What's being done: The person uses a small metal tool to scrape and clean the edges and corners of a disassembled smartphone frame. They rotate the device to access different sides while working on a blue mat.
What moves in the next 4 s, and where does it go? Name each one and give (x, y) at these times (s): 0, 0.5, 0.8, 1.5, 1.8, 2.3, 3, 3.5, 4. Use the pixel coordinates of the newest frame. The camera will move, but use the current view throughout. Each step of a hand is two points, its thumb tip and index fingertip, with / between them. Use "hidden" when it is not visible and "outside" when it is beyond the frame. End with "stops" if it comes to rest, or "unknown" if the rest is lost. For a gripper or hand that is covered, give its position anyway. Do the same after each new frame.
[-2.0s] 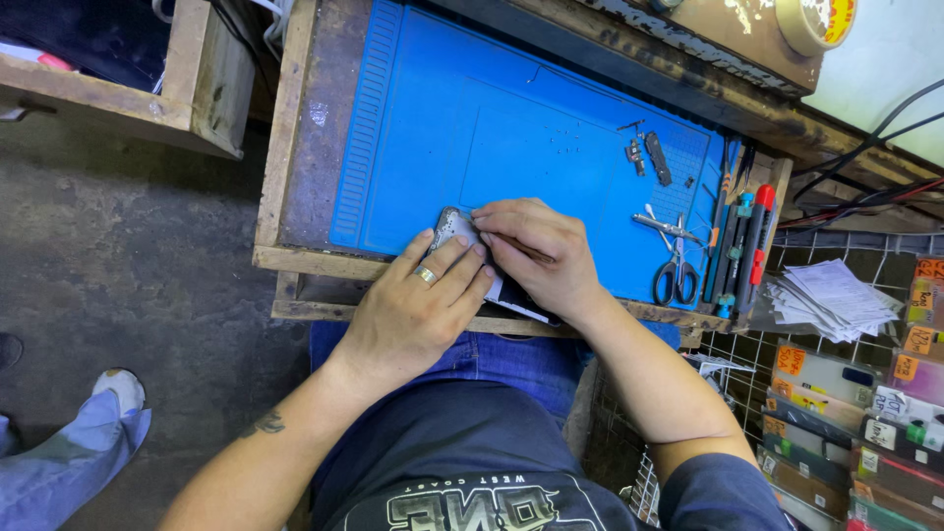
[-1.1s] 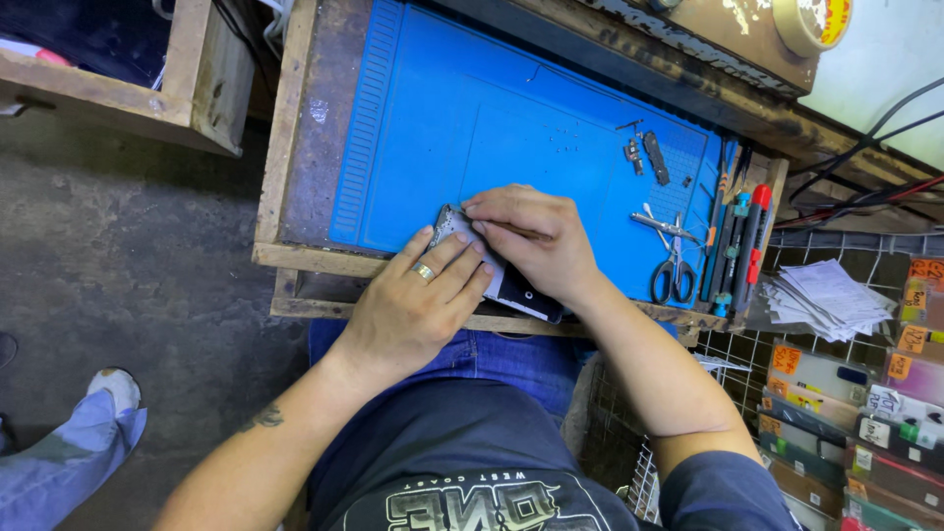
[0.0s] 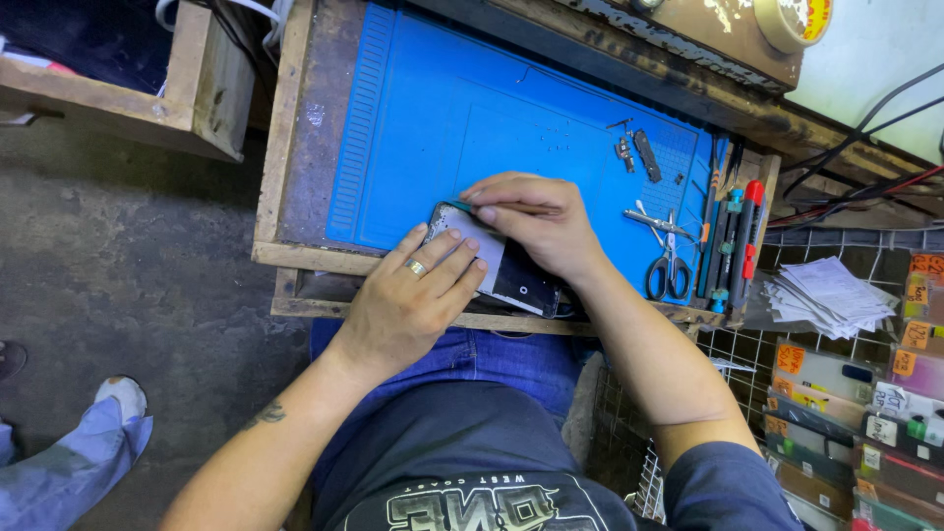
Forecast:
silver and black smartphone frame: (494, 263) (487, 268) (486, 267) (486, 268) (486, 269) (489, 263) (498, 302) (491, 282) (499, 278)
thin brown-handled metal scraping tool: (501, 208) (426, 182) (419, 181) (424, 179) (424, 180) (501, 206) (525, 241) (569, 239) (614, 244)
left hand: (461, 296)/(477, 261) (458, 296)/(474, 260) (457, 293)/(471, 261) (456, 294)/(470, 261) (456, 295)/(471, 261) (455, 295)/(470, 264) (445, 315)/(467, 291) (447, 306)/(471, 267) (470, 307)/(485, 262)
right hand: (483, 214)/(471, 199) (441, 220)/(424, 201) (437, 208)/(420, 199) (443, 211)/(429, 206) (444, 212)/(428, 206) (485, 212)/(477, 201) (502, 247)/(496, 230) (545, 241)/(545, 221) (595, 239)/(591, 221)

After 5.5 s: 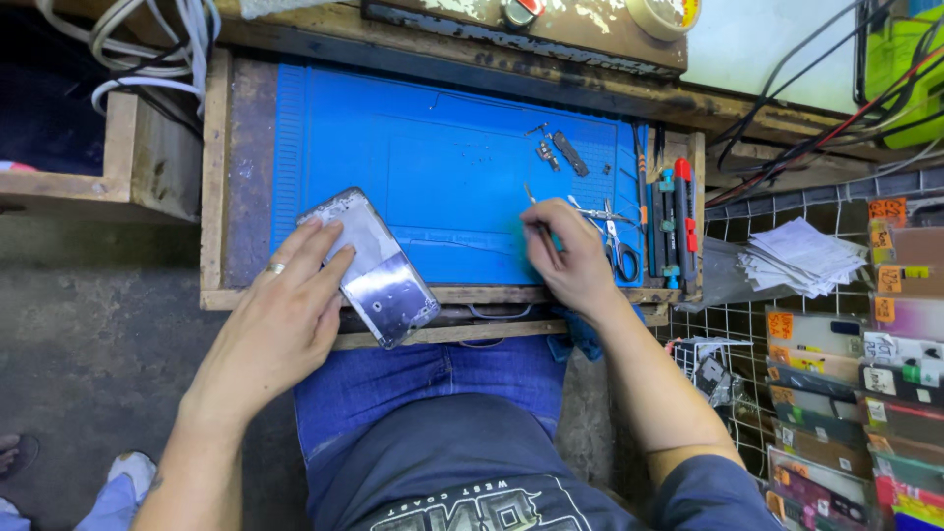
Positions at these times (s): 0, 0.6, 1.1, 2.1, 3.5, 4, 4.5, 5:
silver and black smartphone frame: (369, 265) (375, 264) (374, 266) (360, 257) (348, 263) stops
thin brown-handled metal scraping tool: (544, 229) (572, 271) (513, 221) (528, 329) (401, 241) (392, 235) (379, 235) (381, 237)
left hand: (332, 303)/(346, 252) (380, 293)/(379, 258) (366, 295)/(363, 264) (404, 327)/(398, 293) (353, 323)/(354, 247) (358, 314)/(351, 252) stops
right hand: (530, 229)/(528, 217) (550, 266)/(552, 256) (502, 231)/(501, 221) (506, 337)/(495, 329) (383, 234)/(376, 219) (374, 228)/(367, 213) (381, 242)/(368, 225) (383, 245)/(368, 229)

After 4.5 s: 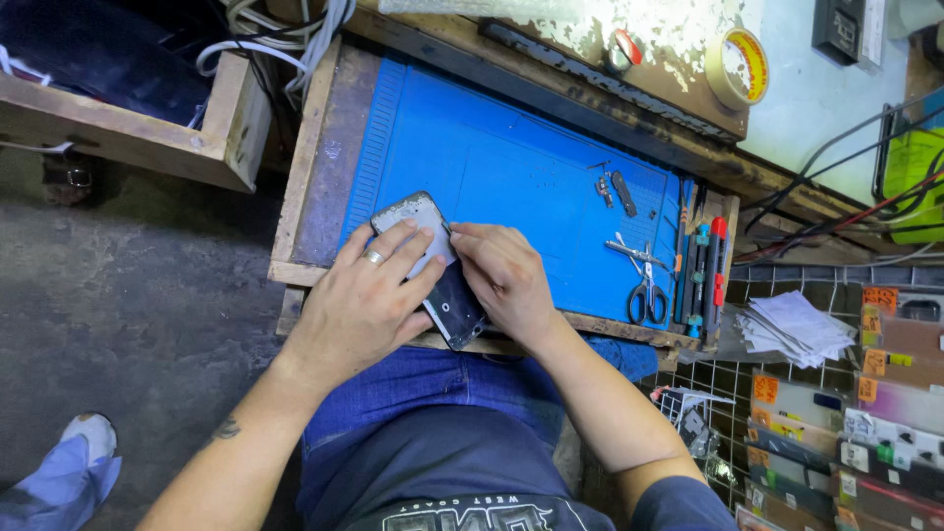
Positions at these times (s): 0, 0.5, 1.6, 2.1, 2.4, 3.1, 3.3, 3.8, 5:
silver and black smartphone frame: (432, 270) (435, 273) (432, 273) (432, 274) (433, 277) (434, 279) (432, 277) (441, 299) (435, 300)
thin brown-handled metal scraping tool: (462, 246) (463, 248) (460, 244) (458, 248) (459, 251) (459, 249) (456, 231) (482, 259) (472, 259)
left hand: (427, 320)/(438, 259) (426, 321)/(439, 263) (426, 320)/(440, 262) (425, 324)/(437, 267) (423, 326)/(437, 270) (425, 331)/(437, 272) (429, 326)/(440, 270) (437, 349)/(445, 288) (431, 352)/(438, 289)
right hand: (460, 253)/(455, 235) (463, 256)/(455, 239) (461, 257)/(453, 240) (463, 268)/(452, 247) (465, 265)/(455, 248) (461, 259)/(450, 242) (458, 234)/(450, 216) (459, 251)/(458, 235) (450, 247)/(446, 238)

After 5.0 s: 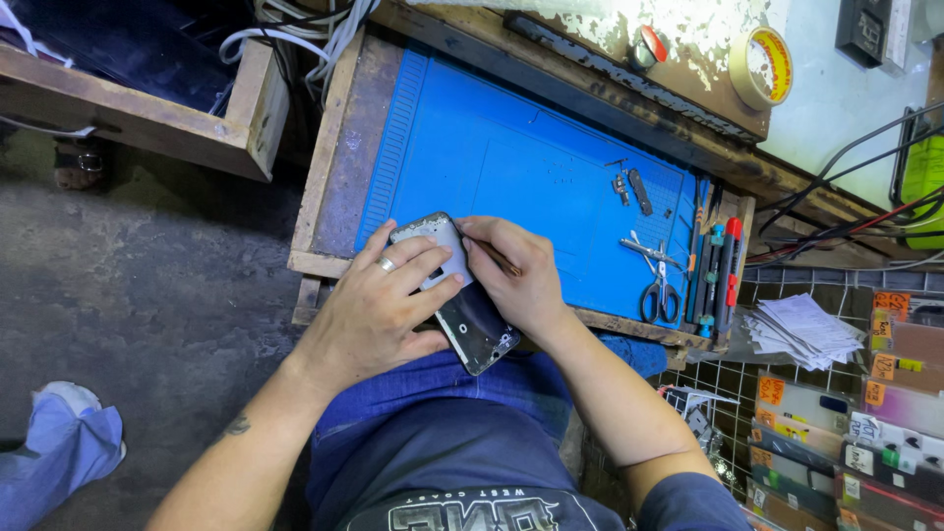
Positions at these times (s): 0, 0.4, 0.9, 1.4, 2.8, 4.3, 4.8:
thin brown-handled metal scraping tool: (491, 252) (496, 237) (505, 231) (492, 244) (480, 243) (495, 229) (488, 228)
left hand: (448, 345)/(458, 281) (448, 339)/(459, 275) (434, 343)/(454, 276) (430, 344)/(452, 278) stops

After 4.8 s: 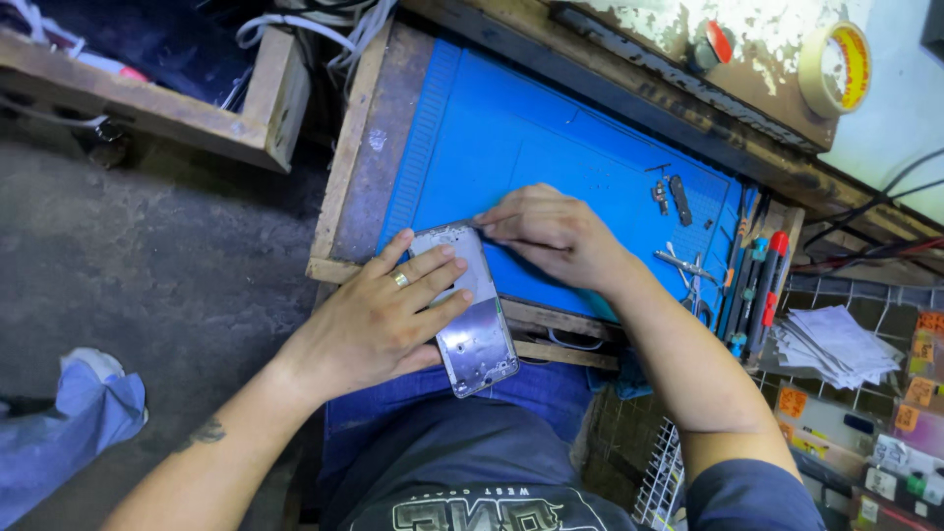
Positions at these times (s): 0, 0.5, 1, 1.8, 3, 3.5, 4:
thin brown-handled metal scraping tool: (516, 239) (498, 244) (499, 241) (467, 250) (510, 232) stops
right hand: (494, 247)/(485, 236) (487, 255)/(476, 243) (482, 253)/(472, 240) (454, 260)/(444, 246) (477, 237)/(479, 227) stops

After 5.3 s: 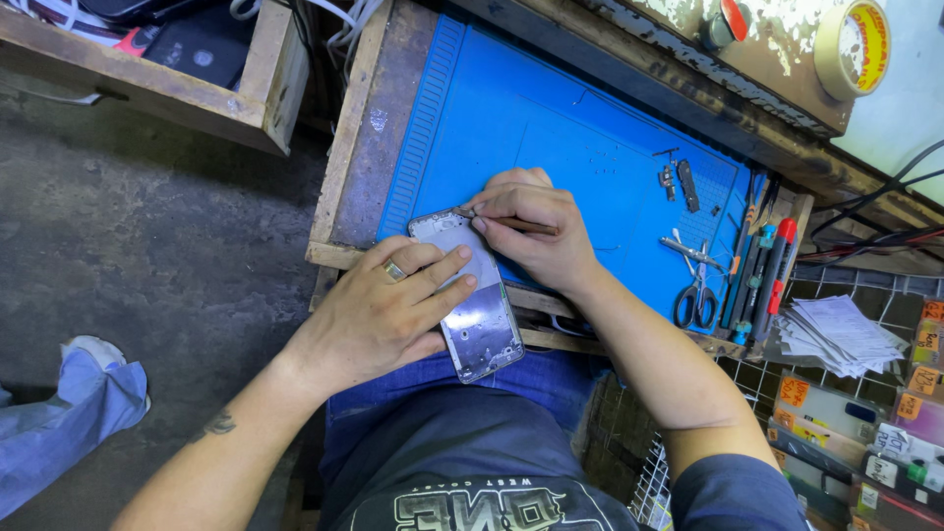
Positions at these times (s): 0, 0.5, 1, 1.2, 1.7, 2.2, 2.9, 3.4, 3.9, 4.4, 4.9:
silver and black smartphone frame: (469, 295) (471, 296) (470, 295) (472, 296) (471, 294) (471, 296) (471, 299) (468, 300) (473, 302) (520, 309) (474, 309)
thin brown-handled metal scraping tool: (513, 223) (510, 224) (514, 223) (511, 224) (518, 216) (441, 193) (434, 190) (446, 195) (630, 231) (588, 284) (596, 324)
left hand: (445, 347)/(470, 280) (443, 346)/(473, 280) (443, 345)/(473, 279) (443, 345)/(473, 279) (443, 343)/(471, 281) (441, 342)/(471, 282) (443, 346)/(470, 285) (440, 347)/(471, 286) (442, 349)/(471, 290) (501, 334)/(478, 249) (500, 322)/(480, 258)
right hand: (477, 224)/(480, 219) (477, 227)/(479, 219) (480, 223)/(483, 218) (477, 224)/(479, 219) (481, 223)/(479, 215) (447, 227)/(436, 211) (437, 224)/(433, 216) (443, 221)/(439, 211) (589, 220)/(589, 207) (551, 318)/(560, 302) (575, 330)/(582, 311)

